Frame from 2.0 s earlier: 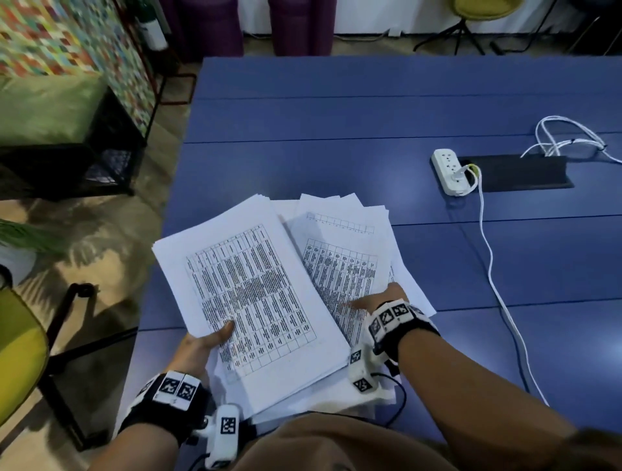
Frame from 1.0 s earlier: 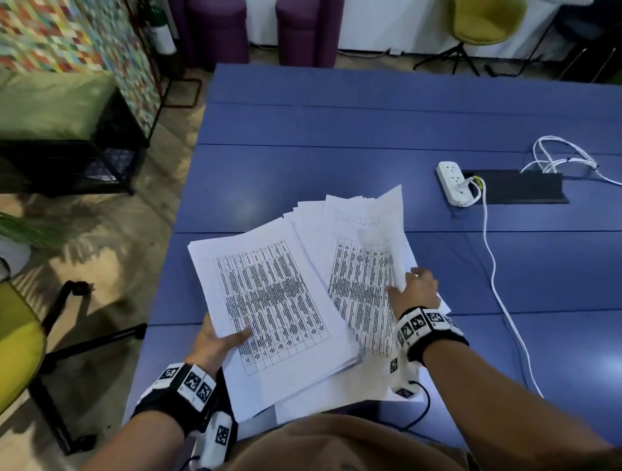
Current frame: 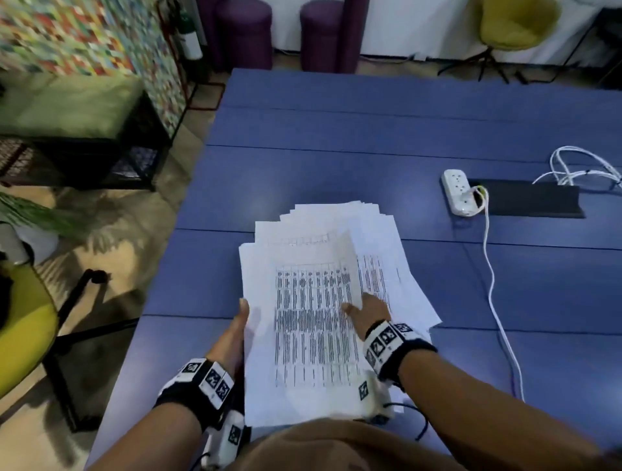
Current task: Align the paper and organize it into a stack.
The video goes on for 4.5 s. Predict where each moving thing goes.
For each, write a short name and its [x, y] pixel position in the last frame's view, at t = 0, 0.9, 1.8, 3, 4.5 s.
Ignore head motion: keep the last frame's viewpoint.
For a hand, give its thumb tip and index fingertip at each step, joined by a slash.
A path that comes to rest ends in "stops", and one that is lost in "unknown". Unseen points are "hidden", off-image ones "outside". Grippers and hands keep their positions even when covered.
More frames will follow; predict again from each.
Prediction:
stack of printed paper: [303, 328] [290, 318] [292, 320] [346, 200] [355, 203]
loose printed sheets: [387, 267] [368, 281] [337, 335] stops
left hand: [252, 300]/[270, 316] [261, 324]/[240, 305] [273, 313]/[253, 296] [300, 208]/[291, 192] [321, 187]/[288, 153]
right hand: [344, 300]/[352, 302] [393, 268]/[399, 264] [339, 300]/[354, 288] [372, 219]/[393, 214] [396, 197]/[493, 138]

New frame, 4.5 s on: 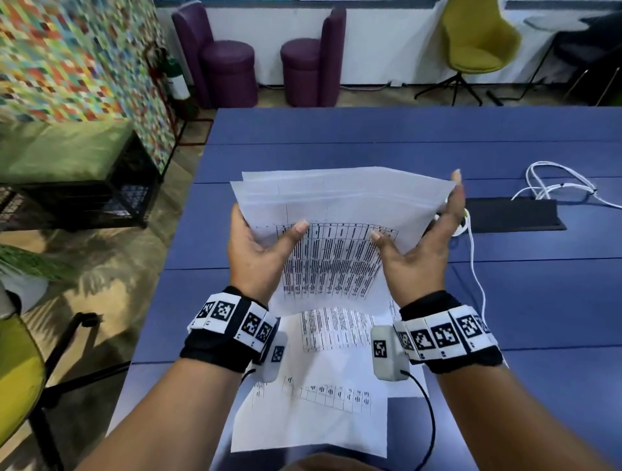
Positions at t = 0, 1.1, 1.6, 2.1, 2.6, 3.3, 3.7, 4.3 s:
stack of printed paper: [335, 241] [330, 241] [333, 244] [331, 245] [335, 246] [337, 258] stops
left hand: [302, 227]/[267, 197] [266, 169]/[266, 175] [282, 168]/[264, 177] [279, 171]/[255, 178] [303, 194]/[269, 185] [313, 244]/[299, 220] [313, 228]/[283, 203] [285, 185]/[280, 204]
right hand: [375, 232]/[456, 175] [388, 218]/[396, 178] [392, 218]/[409, 182] [388, 221]/[417, 189] [382, 226]/[439, 179] [355, 256]/[377, 236] [368, 235]/[417, 186] [374, 232]/[401, 196]

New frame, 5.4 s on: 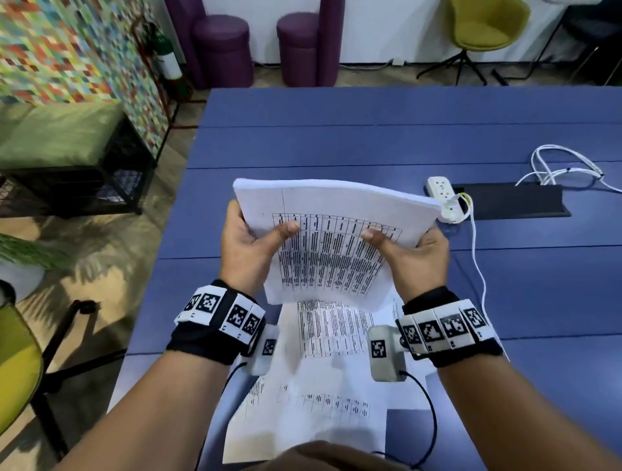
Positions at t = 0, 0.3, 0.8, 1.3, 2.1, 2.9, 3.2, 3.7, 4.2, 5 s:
stack of printed paper: [332, 245] [337, 225] [337, 221] [331, 208] [240, 339] [240, 336] [259, 333] [267, 341] [256, 344] [241, 336]
loose printed sheets: [321, 379] [321, 379] [321, 379] [321, 379] [344, 319] [348, 287] [308, 315] [308, 315] [316, 289] [350, 254]
left hand: [299, 227]/[266, 201] [296, 234]/[277, 208] [290, 228]/[278, 208] [292, 245]/[280, 221] [207, 371]/[199, 352] [208, 363]/[203, 346] [223, 359]/[216, 343] [196, 331]/[215, 344] [219, 348]/[215, 335] [200, 343]/[208, 346]
right hand: [366, 234]/[387, 227] [356, 242]/[385, 237] [356, 238]/[382, 228] [359, 233]/[383, 230] [358, 319]/[403, 310] [424, 219]/[417, 211] [472, 158]/[454, 143] [324, 316]/[325, 311] [346, 301]/[378, 260] [442, 239]/[425, 228]

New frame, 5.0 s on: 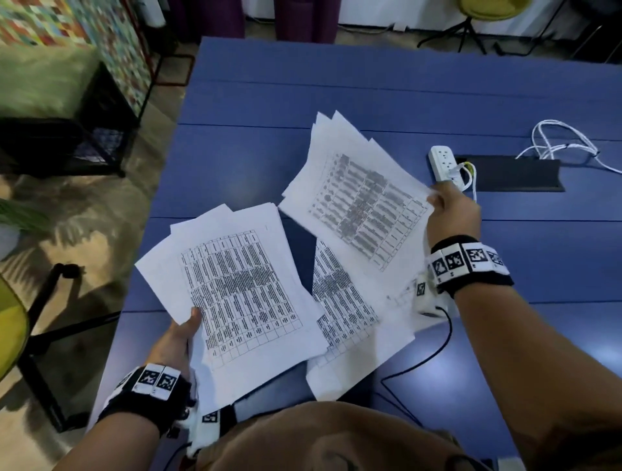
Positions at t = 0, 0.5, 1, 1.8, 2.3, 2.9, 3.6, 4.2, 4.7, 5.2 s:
stack of printed paper: [241, 296] [256, 317] [263, 312] [266, 309] [259, 309] [285, 306] [296, 282] [316, 102] [337, 151] [343, 155]
loose printed sheets: [360, 214] [309, 185] [367, 269] [372, 281] [330, 278] hidden hidden hidden hidden hidden
left hand: [200, 301]/[207, 306] [219, 307]/[219, 308] [206, 293]/[223, 301] [234, 330]/[230, 306] [252, 320]/[238, 299] [266, 296]/[247, 281] [267, 299]/[261, 267] [283, 187]/[268, 156] [308, 199]/[282, 167] [310, 166]/[288, 146]
right hand: [450, 203]/[433, 192] [400, 205]/[401, 201] [333, 294]/[328, 280] [384, 251]/[390, 248] [345, 252]/[352, 228] [334, 296]/[314, 256] [309, 263]/[353, 256] [377, 157]/[400, 130] [363, 186]/[384, 189] [370, 176]/[386, 177]

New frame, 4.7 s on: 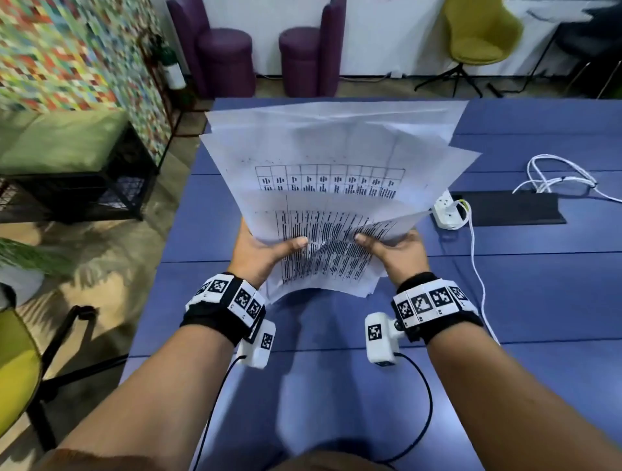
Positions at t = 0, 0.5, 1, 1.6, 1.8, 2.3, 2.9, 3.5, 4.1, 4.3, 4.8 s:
stack of printed paper: [328, 199] [335, 203] [346, 210] [338, 172] [334, 192] [334, 195] [328, 212] [331, 220] [331, 219] [336, 216] [342, 219]
left hand: [303, 245]/[279, 215] [304, 214]/[284, 197] [318, 221]/[288, 188] [306, 195]/[283, 170] [306, 216]/[275, 189] [310, 212]/[292, 194] [304, 212]/[295, 192] [307, 208]/[291, 189] [263, 150]/[267, 161] [280, 151]/[271, 156] [312, 214]/[293, 193]
right hand: [353, 231]/[377, 232] [359, 221]/[378, 220] [366, 219]/[387, 198] [369, 201]/[381, 194] [367, 215]/[404, 187] [377, 199]/[447, 151] [359, 172]/[389, 128] [378, 186]/[376, 152] [376, 182]/[396, 152] [378, 180]/[417, 154] [370, 224]/[384, 201]

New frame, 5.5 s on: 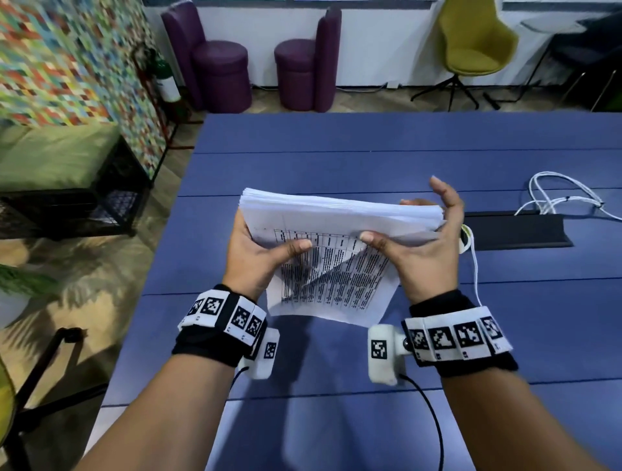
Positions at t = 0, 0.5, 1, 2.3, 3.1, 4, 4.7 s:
stack of printed paper: [333, 257] [336, 255] [336, 252] [328, 355] [325, 316] [329, 255] [323, 263]
left hand: [307, 248]/[278, 217] [311, 242]/[275, 207] [295, 284]/[289, 266] [289, 375]/[274, 360] [278, 363]/[270, 346] [274, 282]/[262, 254] [287, 238]/[269, 192]
right hand: [360, 237]/[426, 182] [385, 227]/[400, 191] [365, 245]/[383, 238] [361, 357]/[376, 353] [369, 354]/[379, 331] [368, 282]/[383, 257] [370, 236]/[390, 195]

